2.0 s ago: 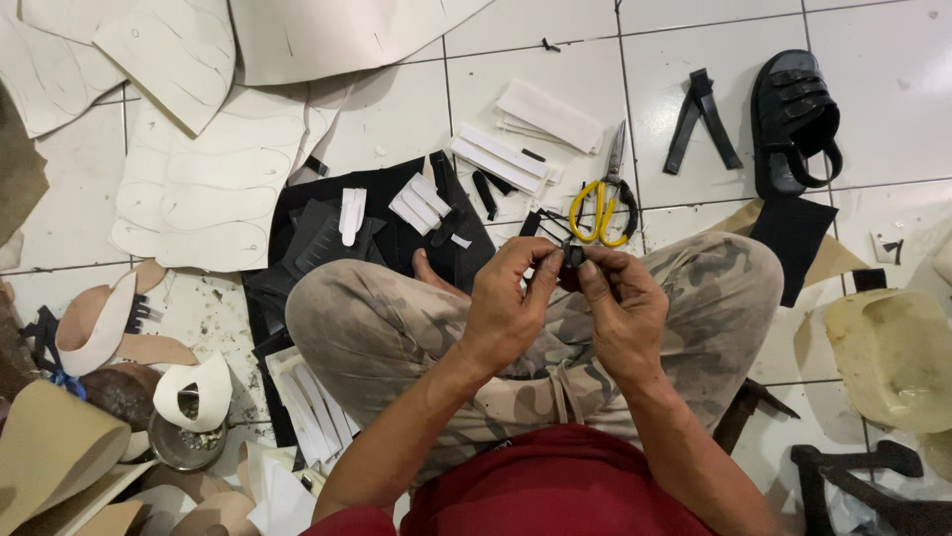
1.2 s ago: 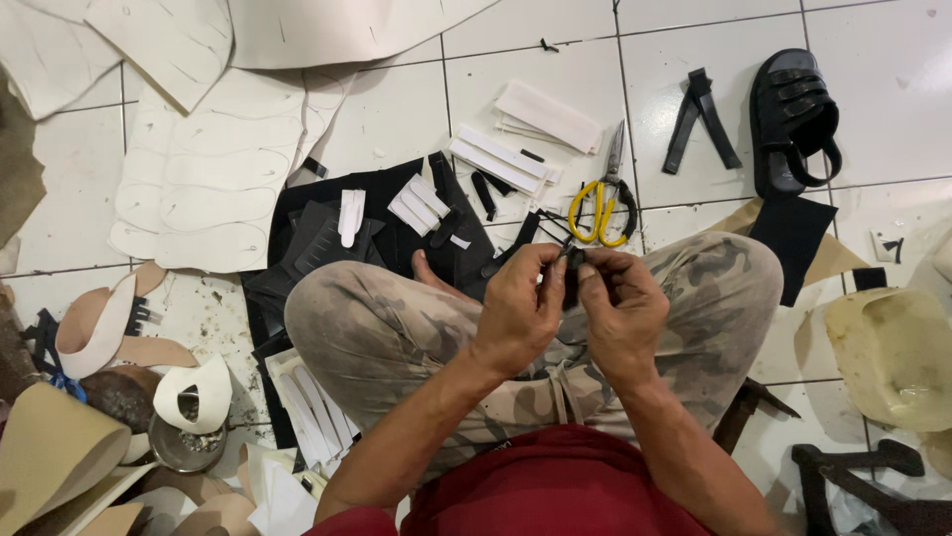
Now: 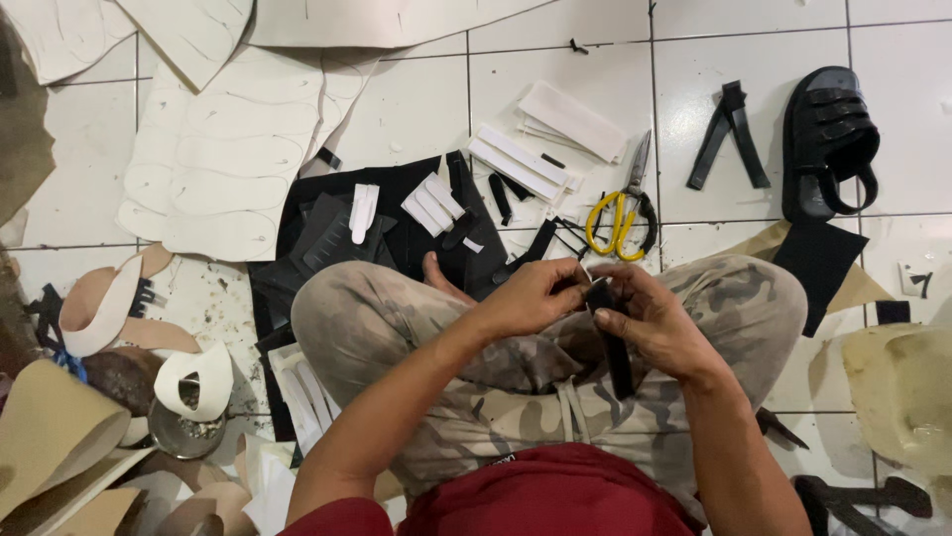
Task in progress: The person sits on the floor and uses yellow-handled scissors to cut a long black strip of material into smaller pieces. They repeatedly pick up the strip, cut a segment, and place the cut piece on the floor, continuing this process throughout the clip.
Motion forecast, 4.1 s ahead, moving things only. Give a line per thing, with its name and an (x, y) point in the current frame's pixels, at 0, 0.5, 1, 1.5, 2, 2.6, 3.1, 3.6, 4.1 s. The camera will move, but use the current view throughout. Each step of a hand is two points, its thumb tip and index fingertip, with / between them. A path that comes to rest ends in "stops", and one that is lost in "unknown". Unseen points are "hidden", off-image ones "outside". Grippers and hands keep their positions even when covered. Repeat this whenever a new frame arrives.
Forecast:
long black strap: (613, 339) (607, 301) (602, 294) (603, 306) (597, 350) (560, 355) (605, 358) (597, 350) (605, 364)
short black strip: (500, 197) (508, 181) (489, 178) (522, 191) (537, 253) (530, 237) (561, 248) (564, 262) (555, 258)
left hand: (586, 292)/(585, 290) (519, 192)/(506, 190) (492, 195)/(481, 183) (518, 182)/(511, 175) (522, 254)/(500, 210) (521, 245)/(525, 220) (550, 259)/(551, 227) (556, 270)/(555, 237) (550, 275)/(539, 236)
right hand: (595, 316)/(595, 272) (598, 267)/(604, 256) (593, 257)/(601, 245) (593, 270)/(599, 258) (596, 318)/(596, 304) (552, 369)/(549, 353) (581, 334)/(580, 326) (586, 310)/(587, 310) (581, 314)/(591, 315)

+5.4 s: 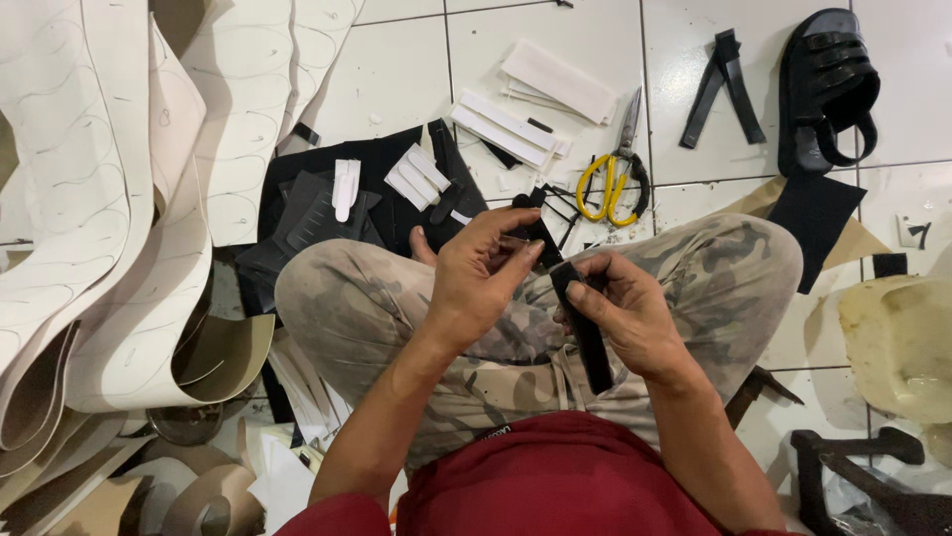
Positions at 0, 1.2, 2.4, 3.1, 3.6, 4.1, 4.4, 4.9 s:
long black strap: (585, 329) (586, 326) (582, 330) (577, 327) (579, 301) (574, 298) (577, 316) (578, 303)
short black strip: (537, 229) (529, 232) (545, 242) (543, 242) (574, 253) (570, 255) (565, 250) (549, 250)
left hand: (533, 240)/(533, 209) (527, 242)/(528, 215) (536, 244)/(543, 219) (537, 243)/(547, 217) (530, 258)/(539, 239) (571, 263)/(566, 239) (552, 250)/(553, 243) (556, 254)/(535, 253)
right hand: (571, 287)/(573, 276) (576, 281)/(579, 258) (563, 290)/(569, 274) (557, 289)/(565, 277) (593, 265)/(596, 255) (589, 263)/(573, 269) (572, 280)/(583, 263) (556, 286)/(568, 273)

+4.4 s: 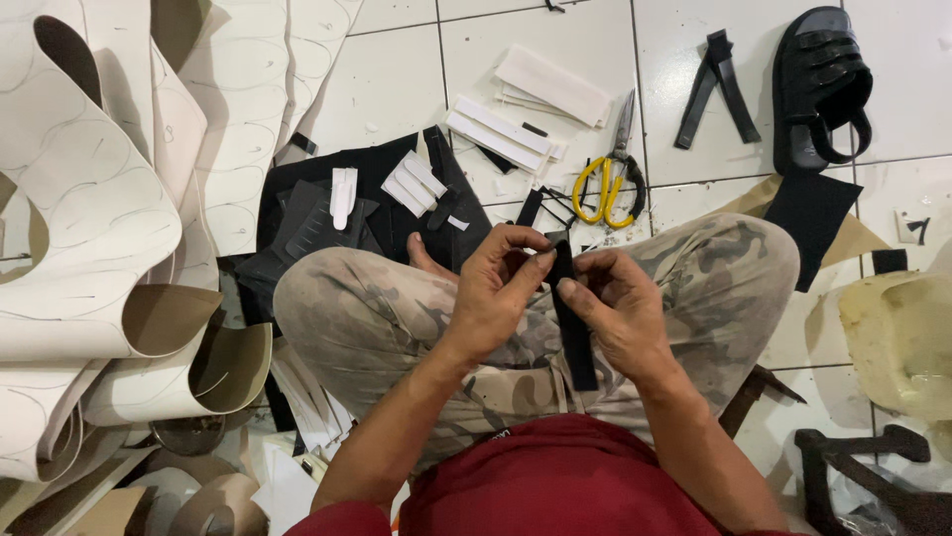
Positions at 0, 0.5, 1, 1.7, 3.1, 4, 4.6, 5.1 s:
yellow-handled scissors: (614, 164) (614, 164) (614, 164) (630, 176) (576, 323) (583, 319) (581, 315) (585, 304)
long black strap: (573, 319) (573, 306) (572, 305) (551, 293) (551, 309) (548, 305) (547, 308) (551, 292)
short black strip: (559, 253) (544, 254) (537, 248) (512, 234) hidden hidden hidden hidden
left hand: (546, 253)/(547, 246) (550, 257)/(530, 256) (535, 258)/(524, 255) (509, 253)/(499, 244) (511, 248)/(507, 240) (510, 244)/(508, 233) (511, 241)/(510, 232) (518, 235)/(503, 213)
right hand: (567, 283)/(579, 265) (551, 289)/(563, 276) (597, 217)/(597, 213) (601, 193)/(626, 203) (584, 339)/(554, 328) (583, 332)/(582, 331) (577, 322)/(577, 322) (578, 353)/(577, 316)

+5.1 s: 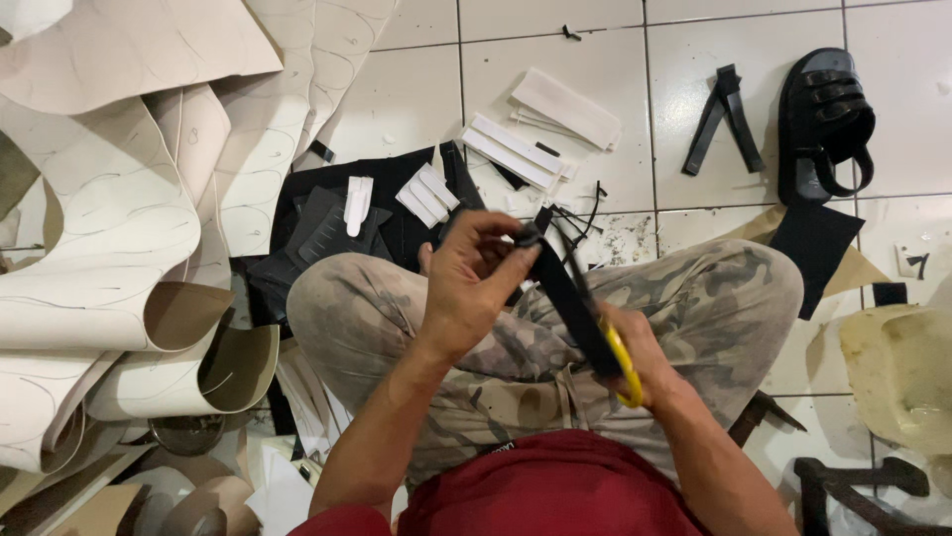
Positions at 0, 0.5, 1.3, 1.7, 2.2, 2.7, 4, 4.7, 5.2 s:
yellow-handled scissors: (598, 320) (615, 297) (616, 301) (625, 291) (634, 279) (633, 276) (640, 268) (644, 264) (649, 262)
long black strap: (570, 305) (548, 169) (554, 214) (578, 287) (587, 327) (583, 336) (568, 341) (579, 348) (554, 339)
left hand: (540, 249)/(526, 228) (504, 234)/(499, 225) (530, 273)/(534, 252) (551, 283)/(569, 278) (560, 278)/(565, 270) (563, 287)/(570, 285) (574, 298)/(563, 285) (578, 296)/(580, 288) (575, 299)/(581, 281)
right hand: (587, 370)/(586, 332) (601, 299)/(592, 320) (568, 312)/(582, 310) (585, 302)/(591, 294) (591, 306)/(596, 293) (570, 303)/(584, 291) (591, 290)/(589, 279) (602, 283)/(599, 277) (598, 280)/(597, 292)

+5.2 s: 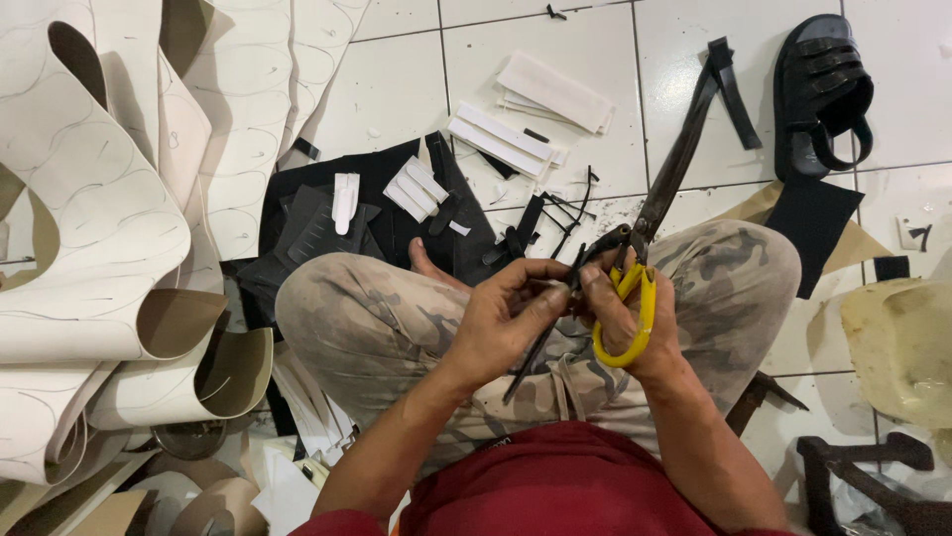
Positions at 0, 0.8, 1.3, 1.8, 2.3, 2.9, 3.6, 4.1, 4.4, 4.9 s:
yellow-handled scissors: (637, 250) (623, 266) (588, 269) (604, 263) (554, 317) (555, 321) (553, 315) (559, 305) (560, 299) (621, 185)
long black strap: (541, 333) (516, 222) (516, 194) (519, 187) (471, 148) (463, 146) (464, 144) (488, 146) (485, 157) (499, 213)
left hand: (560, 292)/(567, 273) (541, 262)/(522, 260) (540, 254)/(529, 259) (535, 249)/(518, 221) (506, 225)/(492, 205) (500, 224)/(483, 202) (501, 221)/(485, 201) (521, 232)/(504, 210) (514, 226)/(500, 201) (495, 223)/(491, 218)
right hand: (584, 271)/(585, 283) (583, 266)/(591, 256) (541, 275)/(560, 263) (551, 272)/(557, 265) (546, 323)/(529, 330) (548, 331)/(541, 353) (548, 332)/(549, 352) (556, 321)/(552, 350) (554, 309)/(546, 343) (599, 198)/(608, 199)

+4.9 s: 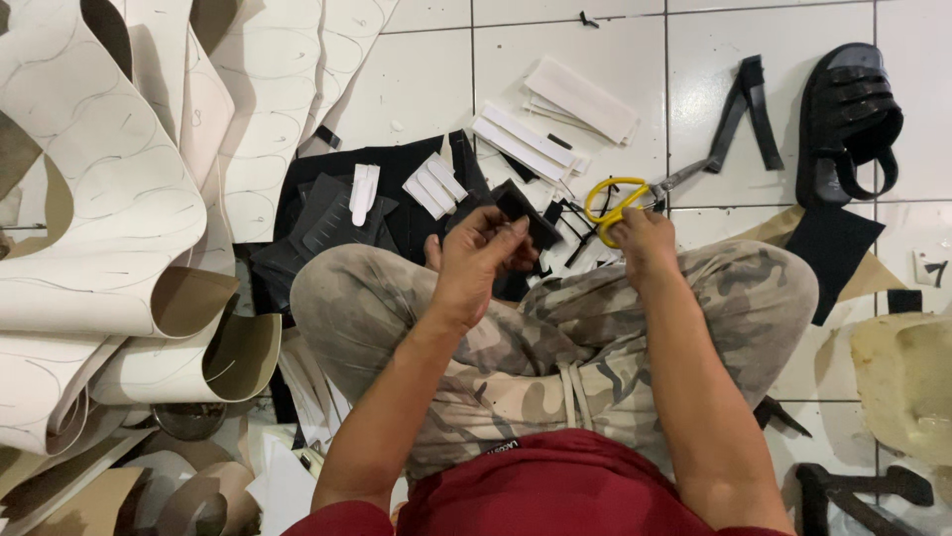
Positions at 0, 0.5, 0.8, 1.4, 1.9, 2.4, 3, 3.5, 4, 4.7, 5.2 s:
long black strap: (527, 216) (583, 283) (586, 302) (607, 308) (613, 295) (606, 296) (601, 295) (592, 328) (584, 341) stops
short rounded black tab: (464, 210) (464, 210) (464, 210) (464, 210) (465, 197) (471, 189) (455, 162) (547, 219) (555, 237) stops
left hand: (523, 225)/(517, 220) (551, 256)/(554, 251) (547, 255)/(548, 262) (522, 243)/(522, 244) (468, 206)/(463, 203) (478, 199)/(482, 187) (463, 146)/(456, 140) (548, 230)/(546, 202) (545, 247)/(552, 222) stops
right hand: (621, 208)/(628, 210) (571, 255)/(571, 245) (573, 280)/(575, 255) (585, 274)/(583, 259) (601, 250)/(606, 239) (592, 255)/(595, 244) (589, 256)/(590, 244) (581, 277)/(583, 265) (569, 286)/(573, 279) stops

